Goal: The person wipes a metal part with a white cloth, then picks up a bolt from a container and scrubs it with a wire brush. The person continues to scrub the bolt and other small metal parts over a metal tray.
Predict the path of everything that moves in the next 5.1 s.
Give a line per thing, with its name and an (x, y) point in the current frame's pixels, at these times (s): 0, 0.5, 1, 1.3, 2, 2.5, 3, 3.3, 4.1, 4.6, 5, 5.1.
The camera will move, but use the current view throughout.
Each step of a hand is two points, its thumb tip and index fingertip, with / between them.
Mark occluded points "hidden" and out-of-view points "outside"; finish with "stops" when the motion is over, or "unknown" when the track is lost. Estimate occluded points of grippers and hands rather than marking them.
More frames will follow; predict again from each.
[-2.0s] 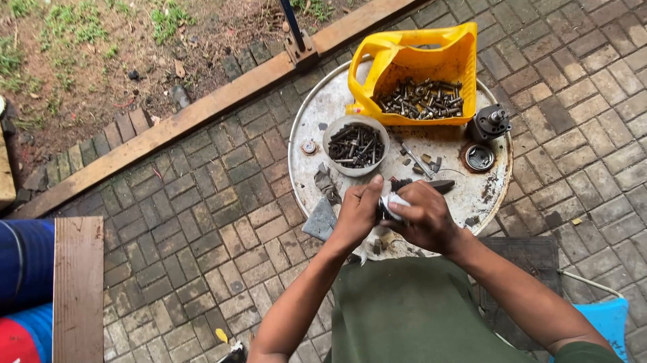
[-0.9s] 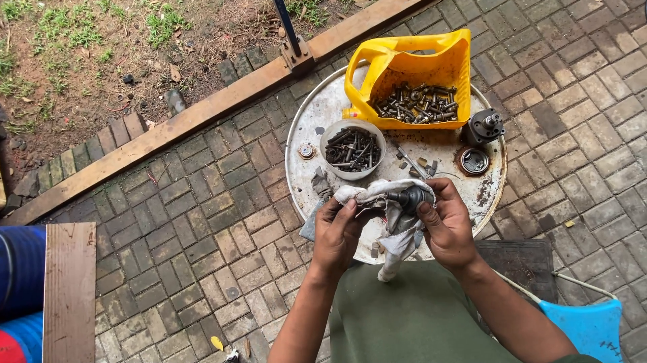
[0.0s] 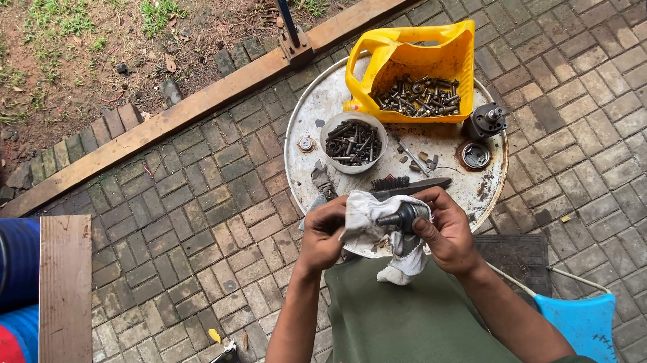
metal tie rod end: (406, 219) (402, 225) (398, 214) (399, 223) (426, 230) (422, 236) (433, 229) (416, 232) (424, 209) (453, 229) (463, 217) (460, 217)
stained white cloth: (376, 227) (400, 247) (416, 253) (389, 258) (407, 243) (411, 251) (417, 245) (404, 220) (335, 244) (417, 234) (438, 216) (434, 210)
left hand: (363, 224)/(362, 227) (378, 227)/(373, 232) (389, 229)/(374, 237) (378, 205)/(375, 224) (399, 234)/(387, 256) (401, 238)/(394, 257) (414, 241)/(409, 231) (384, 225)/(395, 215) (285, 252)/(296, 239) (412, 251)/(420, 233) (449, 244)/(454, 222) (447, 236)/(454, 213)
right hand: (422, 220)/(418, 200) (404, 241)/(411, 215) (404, 198)/(390, 206) (392, 238)/(404, 216) (442, 240)/(438, 212) (445, 244)/(438, 217) (453, 232)/(438, 209) (419, 240)/(435, 216) (427, 198)/(412, 195) (489, 219)/(393, 190) (487, 216)/(399, 185) (477, 216)/(428, 192)

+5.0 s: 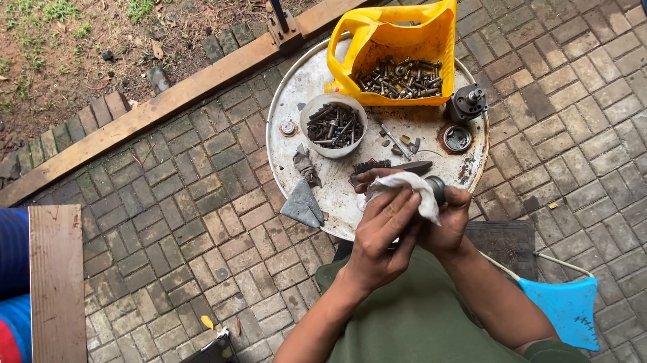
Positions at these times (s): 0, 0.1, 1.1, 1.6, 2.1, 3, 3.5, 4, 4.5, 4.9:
metal tie rod end: (433, 194) (434, 197) (469, 196) (447, 189) (472, 188) (472, 180) (455, 174) (445, 167) (410, 181) (397, 187)
stained white cloth: (406, 192) (401, 186) (446, 193) (436, 205) (426, 206) (404, 180) (429, 209) (376, 214) (373, 203) (369, 207)
left hand: (417, 220)/(420, 197) (415, 211)/(421, 188) (465, 187)/(475, 156) (452, 180)/(445, 175) (456, 197)/(461, 179) (454, 194)/(431, 155) (464, 218)/(430, 171) (358, 207)/(356, 198) (385, 206)/(372, 185) (349, 197)/(348, 196)
right hand: (454, 191)/(372, 164) (450, 195)/(404, 173) (464, 227)/(425, 176) (480, 176)/(428, 167) (483, 203)/(455, 163) (489, 201)/(466, 154) (484, 182)/(454, 146) (462, 189)/(439, 174) (422, 193)/(400, 193) (408, 192)/(387, 194)

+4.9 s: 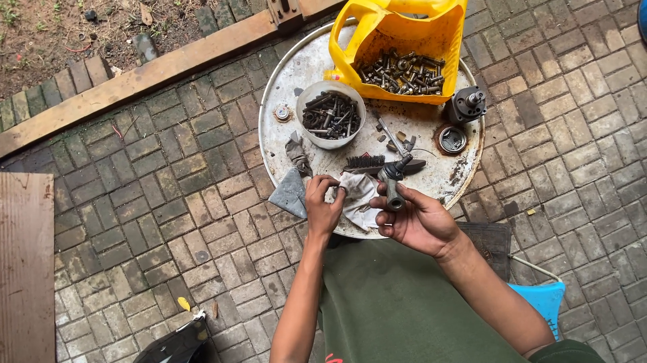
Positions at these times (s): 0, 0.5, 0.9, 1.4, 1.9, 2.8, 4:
metal tie rod end: (391, 182) (374, 178) (374, 173) (369, 177) (425, 180) (463, 148) (469, 145)
stained white cloth: (358, 200) (377, 215) (371, 215) (341, 200) (371, 197) stops
left hand: (340, 188)/(339, 187) (373, 202)/(370, 192) (368, 202)/(361, 188) (325, 177)/(326, 174) (327, 184)/(314, 167) (386, 184)/(384, 189) (332, 201)/(333, 206)
right hand: (402, 187)/(380, 188) (374, 183)/(357, 179) (367, 177)/(354, 182) (374, 177)/(356, 189) (417, 196)/(415, 200) (455, 151)/(454, 164) (451, 166)/(459, 176)

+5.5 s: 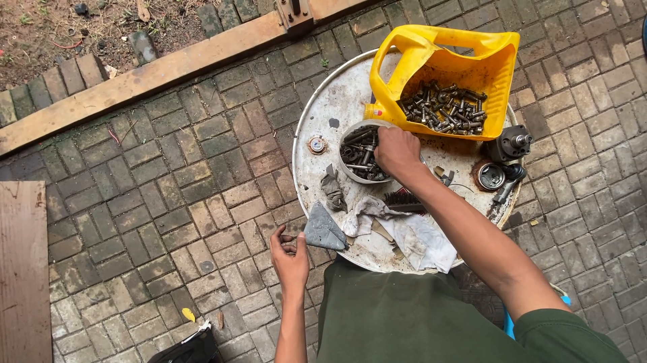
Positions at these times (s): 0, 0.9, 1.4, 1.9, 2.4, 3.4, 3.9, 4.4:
stained white cloth: (406, 231) (406, 231) (406, 231) (406, 231) (406, 231) (434, 234) (424, 250) (386, 235)
dark wire brush: (409, 204) (409, 204) (409, 204) (409, 204) (411, 199) (447, 210) (503, 192) (484, 191)
dark steel bolt: hidden hidden hidden (400, 217) (411, 251) (438, 249) (413, 261) (388, 247)
left hand: (302, 237)/(285, 230) (306, 223)/(305, 218) (308, 220)/(306, 215) (373, 241)/(372, 215) (418, 258)/(425, 257) (465, 248)/(429, 216) (424, 249)/(432, 265) (407, 246)/(371, 227)
right hand: (381, 149)/(385, 147) (367, 144)/(370, 138) (373, 155)/(384, 148) (400, 219)/(398, 222) (432, 216)/(436, 199) (474, 254)/(494, 255) (508, 232)/(534, 243) (483, 231)/(507, 238)

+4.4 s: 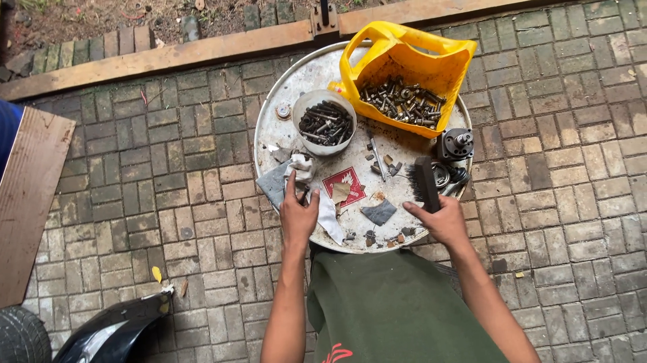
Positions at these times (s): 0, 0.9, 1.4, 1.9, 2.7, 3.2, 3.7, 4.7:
stained white cloth: (315, 197) (306, 185) stops
dark wire brush: (426, 186) (380, 159) (385, 151) (405, 156) (413, 164) (378, 185) (445, 171) (434, 169)
dark steel bolt: (302, 195) (356, 185) (371, 163) (365, 157) (357, 185) (352, 177) hidden hidden
small dark gray sandpaper scrap: (378, 213) (378, 213) (378, 213) (378, 213) (378, 213) (378, 213) (368, 216) (354, 221)
left hand: (317, 195)/(293, 174) (356, 192)/(362, 183) (370, 169)/(376, 151) (366, 157)/(375, 150) (363, 187)/(367, 185) (351, 175)/(358, 168) (391, 195)/(398, 179) (389, 247)/(396, 245)
right hand: (401, 209)/(422, 220) (377, 180)/(382, 179) (377, 170)/(383, 175) (401, 179)/(408, 180) (411, 184)/(415, 185) (384, 204)/(387, 203) (427, 190)/(431, 194) (427, 183)/(430, 192)

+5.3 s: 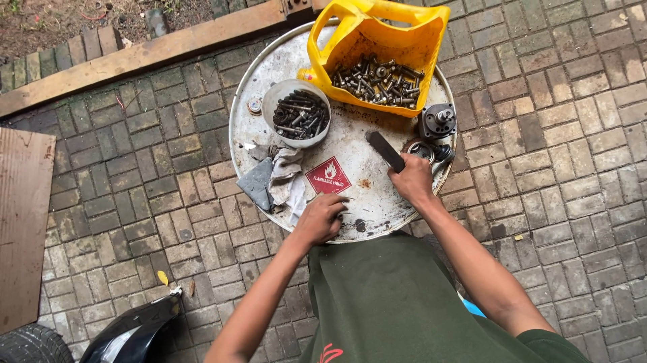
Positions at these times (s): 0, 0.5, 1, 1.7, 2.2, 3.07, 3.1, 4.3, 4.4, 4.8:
dark wire brush: (386, 152) (391, 158) (375, 178) (371, 172) (371, 156) (354, 157) (356, 161) (341, 194) (361, 199) (350, 203)
dark steel bolt: hidden (339, 216) (327, 160) (328, 164) (309, 162) (325, 188) (320, 180) (315, 183) (315, 177) (325, 191)
left hand: (340, 218)/(344, 215) (346, 213)/(350, 219) (332, 163)/(345, 163) (333, 167)/(344, 165) (310, 163)/(317, 179) (315, 197)/(320, 206) (312, 189)/(318, 200) (310, 197)/(311, 204) (305, 191)/(307, 200) (317, 207)/(317, 217)
right hand: (389, 172)/(393, 172) (381, 179)/(399, 181) (369, 183)/(398, 195) (364, 181)/(391, 185) (375, 149)/(380, 183) (358, 149)/(352, 179) (367, 149)/(350, 183) (351, 170)/(347, 197) (362, 177)/(359, 204) (352, 208)/(352, 200)

